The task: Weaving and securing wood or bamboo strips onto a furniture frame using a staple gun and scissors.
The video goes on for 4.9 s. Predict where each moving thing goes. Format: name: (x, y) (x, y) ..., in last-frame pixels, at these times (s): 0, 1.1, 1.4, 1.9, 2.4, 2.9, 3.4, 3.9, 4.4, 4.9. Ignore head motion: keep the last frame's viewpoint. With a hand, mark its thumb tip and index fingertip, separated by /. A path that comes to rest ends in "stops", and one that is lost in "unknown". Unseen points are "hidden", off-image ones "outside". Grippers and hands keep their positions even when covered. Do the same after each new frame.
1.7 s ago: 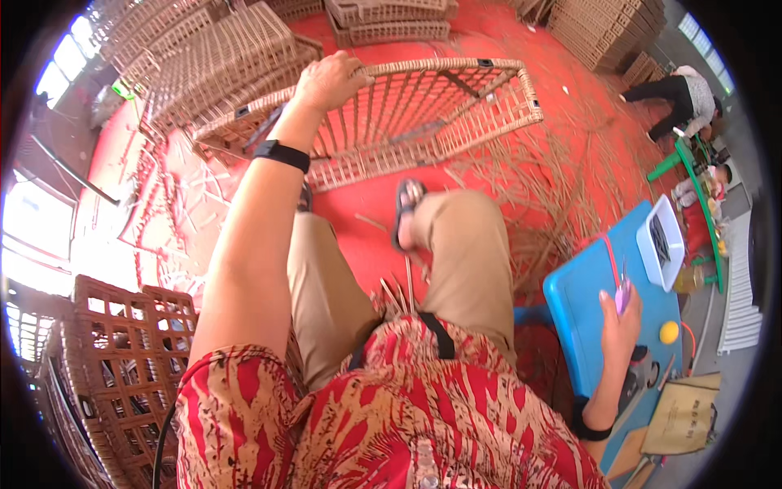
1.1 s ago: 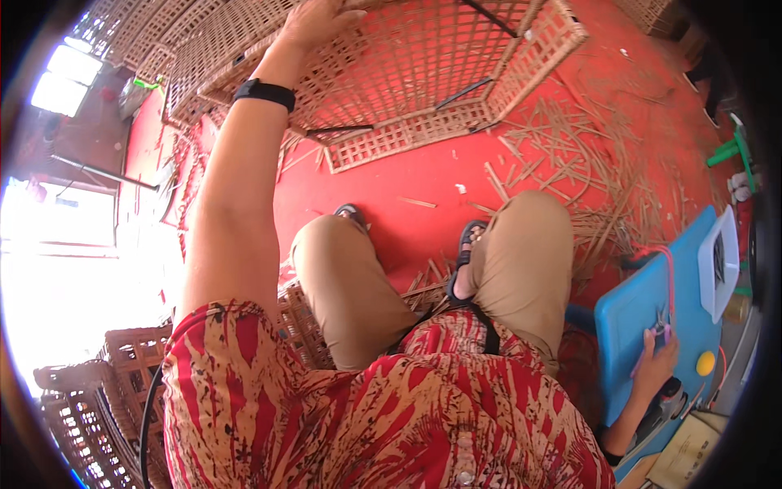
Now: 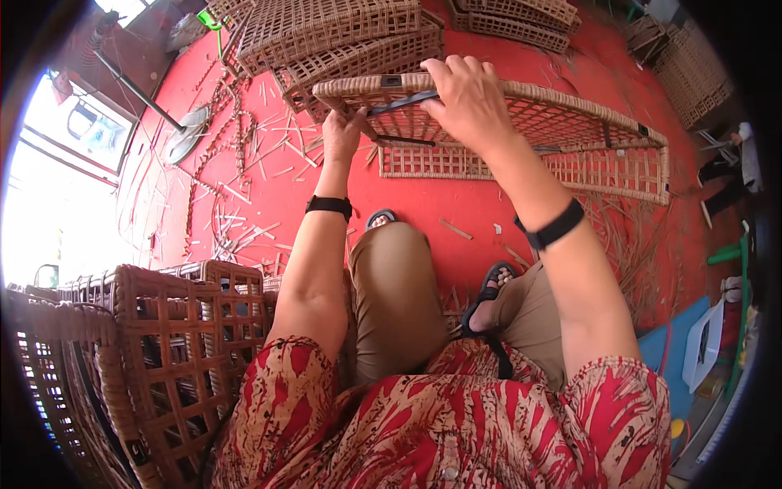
woven wicker furniture frame: (519, 132) (454, 137) (460, 143) (482, 160) (481, 188) (517, 254) (518, 253) (537, 231) (551, 252) (546, 242)
thin tan weaving strip: hidden hidden hidden hidden hidden hidden (520, 254) (558, 241) (571, 243) (624, 221)
left hand: (364, 112)/(358, 107) (474, 87)/(477, 61) (450, 89)/(455, 66) (513, 126)/(513, 96) (547, 158)/(527, 165) (534, 226)/(520, 222) (527, 263)/(527, 229) (550, 221)/(561, 196) (527, 232)/(534, 219) (551, 248)/(545, 217)
right hand: (433, 97)/(433, 63) (591, 146)/(592, 141) (598, 154)/(601, 148) (618, 173)/(620, 169) (626, 196)/(628, 194) (551, 267)/(537, 252) (510, 250)/(503, 246) (560, 254)/(535, 260) (589, 251)/(566, 235) (616, 239)/(601, 218)

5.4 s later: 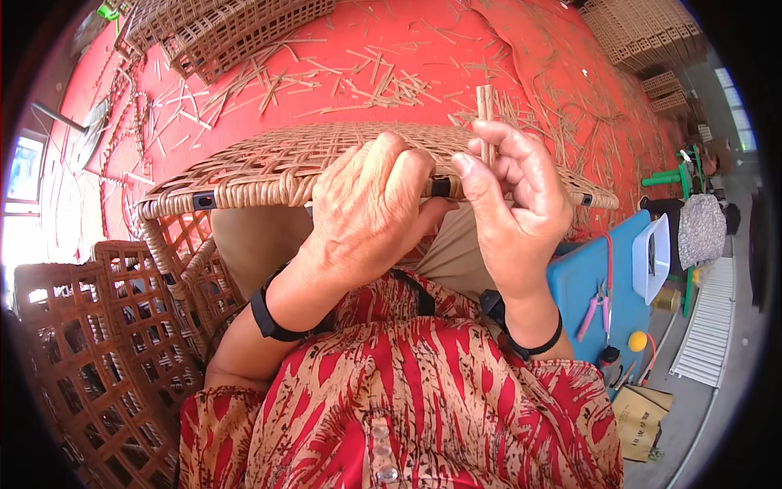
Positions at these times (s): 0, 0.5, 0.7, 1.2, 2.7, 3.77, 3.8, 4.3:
woven wicker furniture frame: (379, 153) (357, 159) (354, 158) (351, 157) (351, 161) (377, 93) (378, 92) (370, 72)
thin tan weaving strip: (486, 122) (454, 186) (453, 183) (450, 177) (439, 170) (443, 19) (444, 15) outside
left hand: (434, 205)/(422, 169) (444, 217)/(430, 166) (447, 219)/(432, 164) (449, 220)/(433, 163) (434, 204)/(432, 155) (458, 42)/(418, 28) (455, 34)/(415, 24) (440, 7)/outside
right hand: (468, 158)/(481, 128) (488, 197)/(479, 185) (483, 191)/(475, 178) (485, 179)/(474, 170) (464, 177)/(462, 171) (557, 20)/outside (569, 26)/(554, 15) (405, 32)/(405, 31)

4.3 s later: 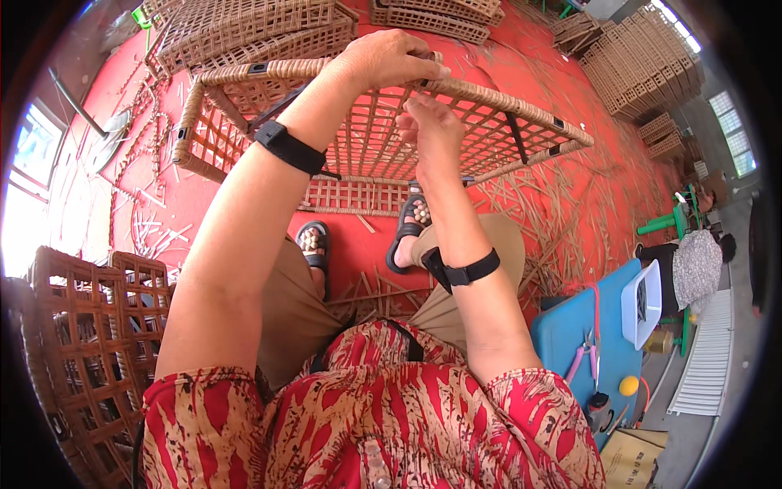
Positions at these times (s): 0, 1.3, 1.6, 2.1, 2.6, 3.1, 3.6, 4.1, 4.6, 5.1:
woven wicker furniture frame: (379, 134) (382, 144) (380, 150) (372, 172) (353, 194) (340, 216) (342, 216) (347, 215) (344, 222) (341, 220)
thin tan weaving strip: (435, 59) (429, 97) (426, 117) (422, 142) (420, 170) (436, 236) (440, 245) (423, 260) (432, 264) (436, 262)
left hand: (444, 78)/(422, 65) (425, 97)/(423, 83) (436, 99)/(424, 87) (409, 114)/(427, 101) (418, 173)/(429, 155) (431, 248)/(428, 199) (422, 250)/(427, 194) (413, 271)/(410, 224) (415, 286)/(415, 232) (420, 282)/(414, 231)
right hand: (412, 99)/(412, 97) (411, 108)/(399, 115) (417, 120)/(404, 121) (413, 146)/(395, 157) (429, 169)/(417, 196) (441, 253)/(440, 220) (449, 249)/(450, 239) (430, 262)/(429, 256) (436, 269)/(443, 258) (453, 266)/(440, 244)

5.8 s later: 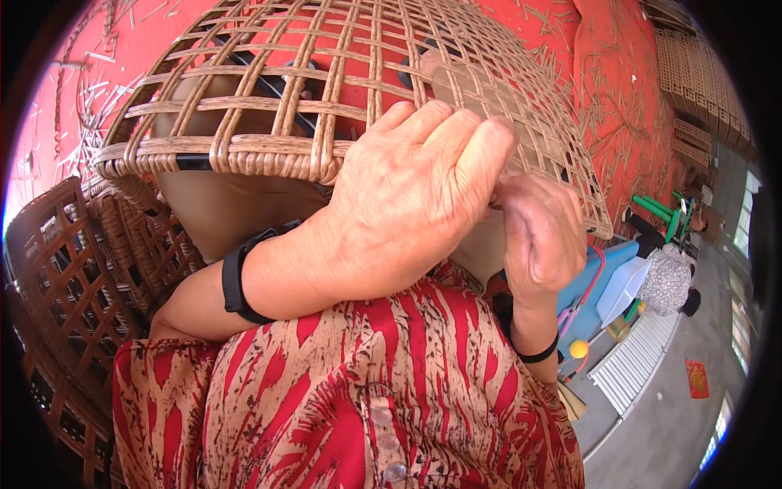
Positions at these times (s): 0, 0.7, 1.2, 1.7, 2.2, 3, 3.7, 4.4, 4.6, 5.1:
woven wicker furniture frame: (360, 73) (370, 77) (365, 78) (374, 79) (411, 81) (461, 80) (462, 78) (500, 103) (502, 108) (459, 108)
gray pneumatic staple gun: (552, 364) (552, 364) (552, 364) (552, 364) (552, 364) (552, 364) (552, 364) (552, 364) (552, 364) (529, 359)
left hand: (458, 195)/(499, 137) (460, 198)/(503, 146) (462, 201)/(509, 153) (464, 201)/(499, 138) (472, 189)/(510, 141) (448, 132)/(484, 100) (429, 152)/(471, 132) (404, 138)/(441, 102) (402, 133)/(442, 97) (416, 174)/(457, 128)
right hand: (507, 198)/(510, 188) (490, 218)/(498, 202) (494, 215)/(496, 200) (493, 204)/(515, 178) (554, 184)/(569, 168) (445, 119)/(432, 107) (442, 127)/(435, 113) (409, 139)/(396, 120) (481, 247)/(481, 215) (514, 352)/(533, 354)

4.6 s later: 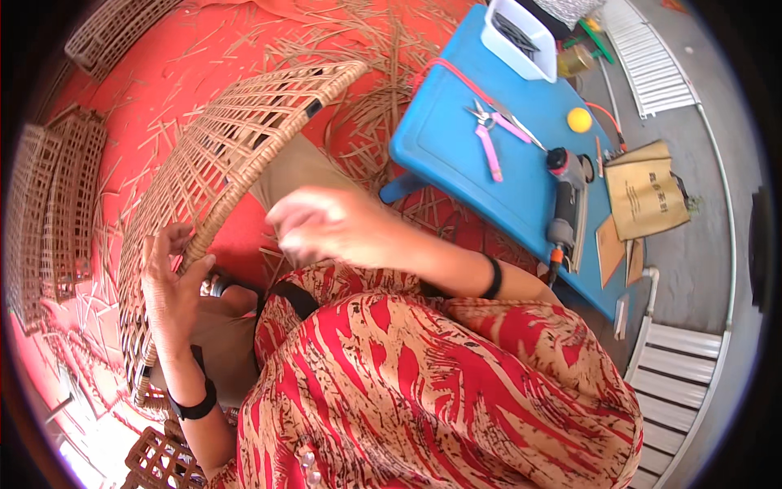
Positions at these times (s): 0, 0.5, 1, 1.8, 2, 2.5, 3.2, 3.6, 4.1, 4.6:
woven wicker furniture frame: (208, 177) (193, 219) (182, 249) (190, 273) (191, 274) (189, 281) (192, 284) (186, 272) (189, 241) (189, 230)
gray pneumatic staple gun: (566, 202) (573, 176) (604, 148) (239, 183) (243, 181) (236, 186) (215, 202) (259, 171) (542, 141) (531, 166)
left hand: (204, 262)/(185, 228) (233, 262)/(210, 220) (232, 263)/(213, 224) (258, 261)/(237, 227) (258, 259)/(239, 229) (255, 256)/(230, 228) (257, 251)/(233, 227) (262, 252)/(230, 221) (233, 255)/(207, 222) (226, 251)/(205, 228)
right hand: (287, 236)/(276, 221) (560, 191)/(574, 168) (608, 151)/(604, 145) (255, 188)/(301, 159) (259, 189)/(305, 157) (265, 183)/(298, 144) (243, 194)/(281, 158) (303, 184)/(330, 163) (545, 160)/(545, 137) (523, 171)/(540, 144)

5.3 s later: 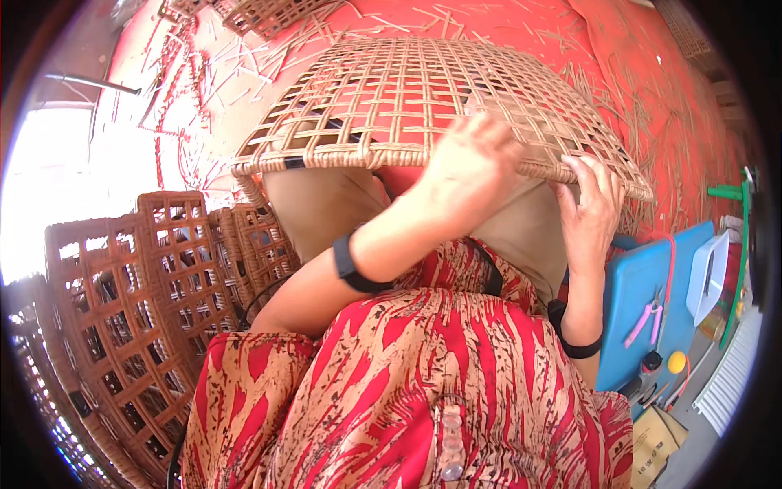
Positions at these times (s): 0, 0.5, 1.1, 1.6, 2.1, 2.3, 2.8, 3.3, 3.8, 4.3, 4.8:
woven wicker furniture frame: (434, 108) (469, 116) (526, 119) (479, 114) (463, 117) (459, 118) (459, 115) (462, 118) (456, 120) (449, 111) (456, 119)
pink-handled scissors: (650, 317) (650, 317) (646, 323) (662, 324) (594, 188) (568, 177) (473, 156) (446, 171) (553, 183) (531, 177) (539, 194)
left hand: (513, 174)/(521, 153) (462, 141)/(475, 127) (436, 128)/(463, 126) (450, 134)/(463, 131) (434, 194)/(448, 166) (434, 196)/(448, 171) (437, 170)/(437, 162) (447, 183)/(447, 155) (460, 152)/(454, 144) (459, 157)/(457, 151) (469, 172)/(471, 164)
right hand: (561, 188)/(570, 159) (635, 280)/(653, 265) (623, 333)/(633, 337) (652, 331)/(661, 331) (581, 242)/(586, 209) (568, 224)/(571, 197) (465, 205)/(478, 168) (435, 224)/(472, 151) (548, 215)/(564, 162) (542, 210)/(537, 173) (561, 214)/(563, 194)

